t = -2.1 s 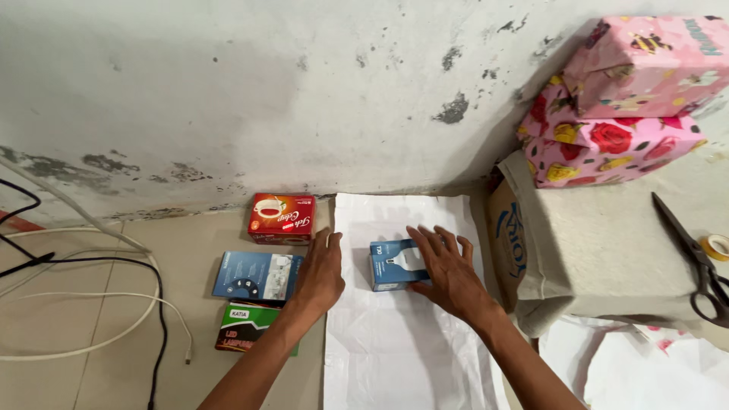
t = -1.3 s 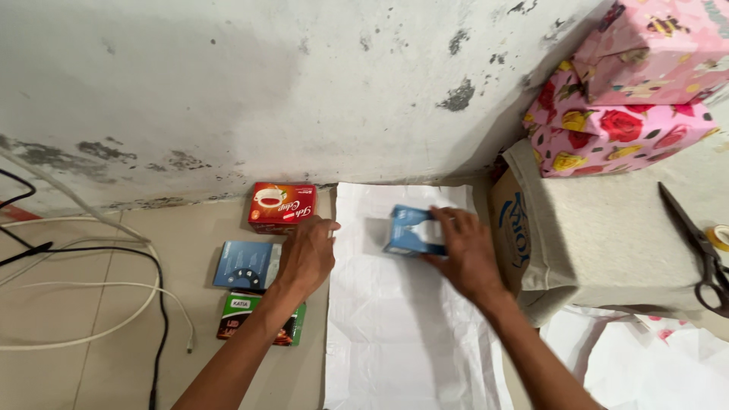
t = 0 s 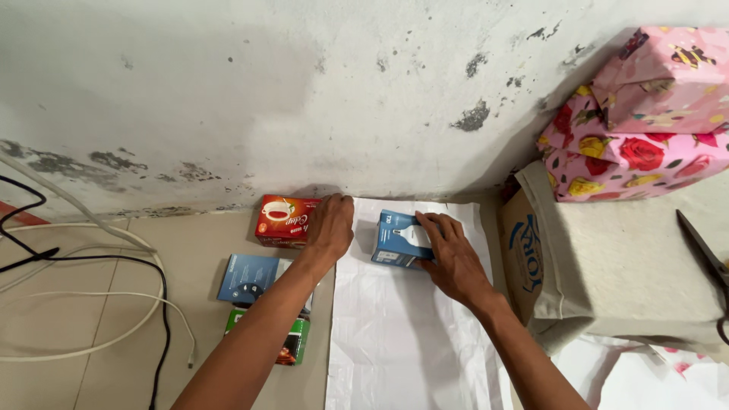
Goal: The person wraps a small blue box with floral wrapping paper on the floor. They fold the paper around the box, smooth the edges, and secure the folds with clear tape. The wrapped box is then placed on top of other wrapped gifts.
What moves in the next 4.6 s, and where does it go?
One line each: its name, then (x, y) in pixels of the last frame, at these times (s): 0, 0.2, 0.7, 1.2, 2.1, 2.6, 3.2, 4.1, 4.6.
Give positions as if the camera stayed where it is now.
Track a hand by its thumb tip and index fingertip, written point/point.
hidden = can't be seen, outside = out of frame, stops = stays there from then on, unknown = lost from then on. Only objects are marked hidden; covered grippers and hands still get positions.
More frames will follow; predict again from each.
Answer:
small blue light bulb box: (408, 240) (395, 239) (393, 239) (416, 262) (416, 259) (411, 261) (406, 250) (404, 248) (398, 253)
white rose-print wrapping paper sheet: (408, 313) (406, 308) (403, 295) (417, 300) (422, 319) (421, 325) (415, 315) (408, 302) (408, 303)
left hand: (339, 219)/(344, 217) (343, 215)/(358, 206) (386, 237)/(381, 203) (385, 282)/(404, 236) (398, 293)/(397, 213) (385, 281)/(390, 232) (382, 268)/(386, 228) (382, 203)/(380, 206) (377, 209)/(376, 211)
right hand: (419, 267)/(418, 212) (405, 266)/(400, 213) (419, 213)/(421, 195) (426, 217)/(427, 200) (439, 239)/(437, 236) (423, 276)/(430, 238) (425, 265)/(432, 229) (410, 273)/(404, 244) (403, 280)/(397, 224)

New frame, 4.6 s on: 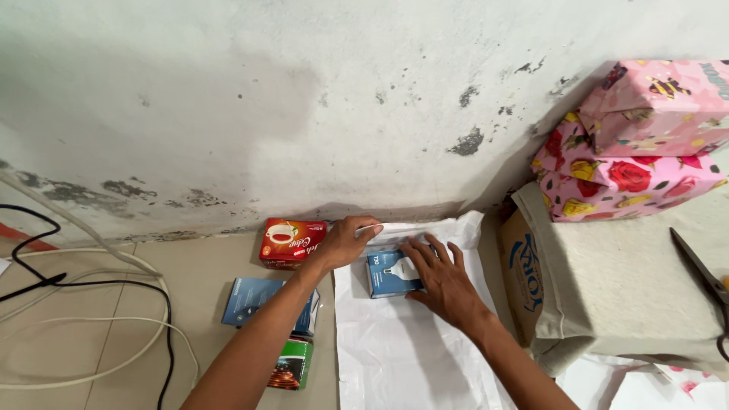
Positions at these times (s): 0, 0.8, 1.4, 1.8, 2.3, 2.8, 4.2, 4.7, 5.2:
small blue light bulb box: (402, 271) (397, 281) (392, 279) (392, 282) (403, 293) (402, 292) (408, 272) stops
left hand: (380, 227)/(380, 228) (378, 228)/(379, 229) (382, 236)/(382, 237) (382, 261)/(384, 259) (385, 303)/(382, 274) (393, 308)/(385, 272) (399, 282)/(407, 239) (403, 282)/(413, 247) (401, 285)/(412, 247)
right hand: (408, 298)/(400, 242) (403, 309)/(393, 252) (393, 307)/(387, 251) (398, 303)/(403, 267) (405, 314)/(420, 253) (419, 302)/(418, 269) (389, 357)/(410, 312) (398, 341)/(413, 297) (440, 265)/(424, 238)

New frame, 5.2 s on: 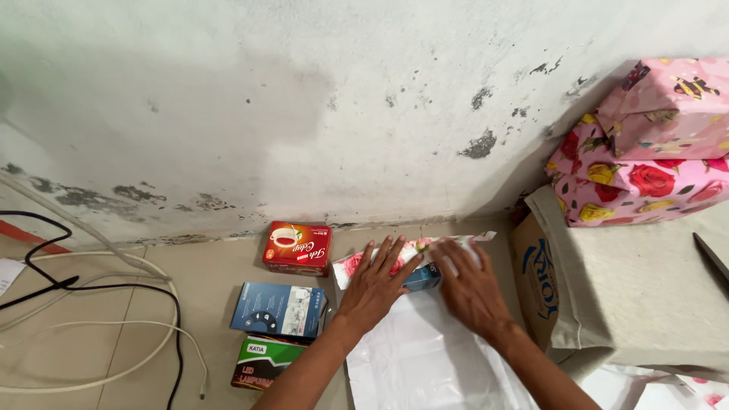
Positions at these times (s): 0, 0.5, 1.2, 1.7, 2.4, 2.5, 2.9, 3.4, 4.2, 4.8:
small blue light bulb box: (417, 279) (417, 277) (416, 281) (410, 287) (394, 284) (394, 283) (395, 281) stops
left hand: (408, 292)/(419, 254) (409, 291)/(420, 253) (408, 294)/(419, 251) (407, 303)/(409, 246) (330, 263)/(352, 232) (330, 258)/(351, 238) (333, 281)/(361, 227) (387, 303)/(393, 233) (378, 304)/(390, 241) (384, 300)/(393, 243)
right hand: (448, 272)/(432, 244) (454, 240)/(454, 237) (441, 255)/(435, 234) (410, 282)/(419, 237) (398, 293)/(412, 237) (398, 293)/(411, 238) (398, 293)/(410, 237) (400, 292)/(410, 236) (418, 303)/(435, 273) (424, 303)/(445, 271)

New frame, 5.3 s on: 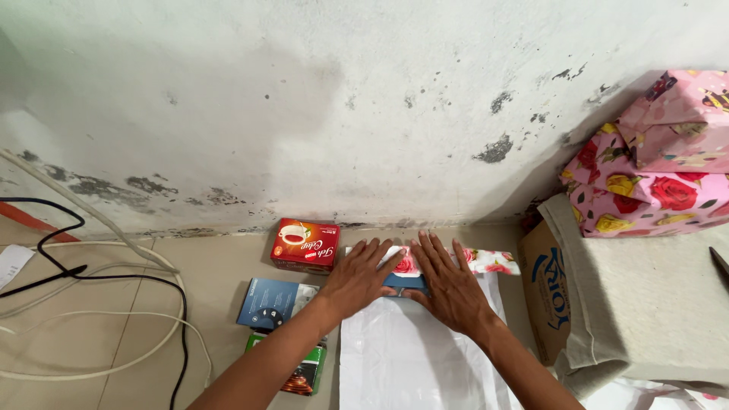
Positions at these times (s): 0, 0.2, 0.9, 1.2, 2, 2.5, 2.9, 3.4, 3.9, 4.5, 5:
small blue light bulb box: (404, 284) (404, 284) (404, 289) (398, 304) hidden hidden hidden hidden hidden hidden hidden
left hand: (394, 294)/(401, 250) (392, 290)/(400, 248) (385, 290)/(400, 253) (393, 296)/(396, 265) (377, 320)/(393, 264) (381, 319)/(393, 269) (381, 321)/(392, 270) (380, 325)/(390, 275) stops
right hand: (402, 295)/(415, 241) (406, 292)/(416, 241) (409, 293)/(414, 244) (410, 305)/(406, 261) (427, 329)/(414, 300) (411, 325)/(421, 263) (422, 326)/(417, 271) (449, 343)/(441, 263) (503, 268)/(504, 273) (498, 286)/(491, 270) (498, 285)/(489, 279)

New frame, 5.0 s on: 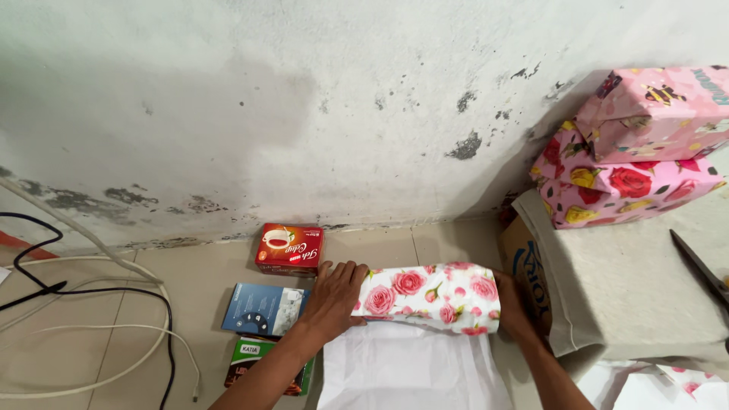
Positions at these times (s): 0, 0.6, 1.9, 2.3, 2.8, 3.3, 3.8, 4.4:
white rose-print wrapping paper sheet: (410, 330) (403, 333) (402, 335) (399, 335) (397, 332) (394, 333) (395, 337) (408, 324)
left hand: (363, 325)/(363, 275) (359, 327)/(362, 275) (358, 325)/(367, 278) (359, 324)/(365, 276) (385, 365)/(381, 328) (338, 314)/(310, 254) (353, 321)/(358, 256) (372, 314)/(365, 257)
right hand: (476, 280)/(468, 274) (475, 314)/(475, 289) (469, 306)/(467, 310) (443, 313)/(468, 275) (380, 321)/(379, 260) (374, 333)/(375, 265) (372, 339)/(375, 263) (421, 341)/(428, 315)

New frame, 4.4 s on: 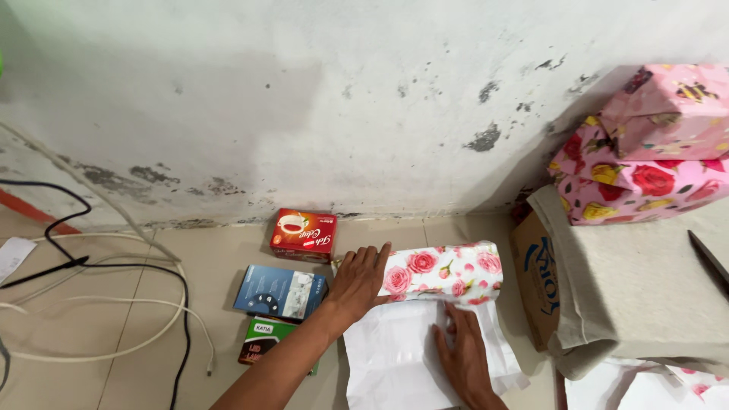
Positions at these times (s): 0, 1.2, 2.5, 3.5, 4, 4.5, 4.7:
white rose-print wrapping paper sheet: (425, 313) (427, 312) (425, 312) (431, 291) (430, 314) (431, 318) (426, 322)
left hand: (389, 301)/(385, 245) (395, 299)/(390, 241) (385, 368)/(393, 319) (399, 284)/(402, 278) (388, 306)/(411, 257) (385, 321)/(406, 285) (376, 315)/(402, 291)
right hand: (436, 331)/(445, 306) (422, 311)/(437, 306) (414, 293)/(424, 249) (423, 279)/(422, 260) (427, 298)/(430, 265) (427, 328)/(418, 291) (415, 335)/(415, 297)

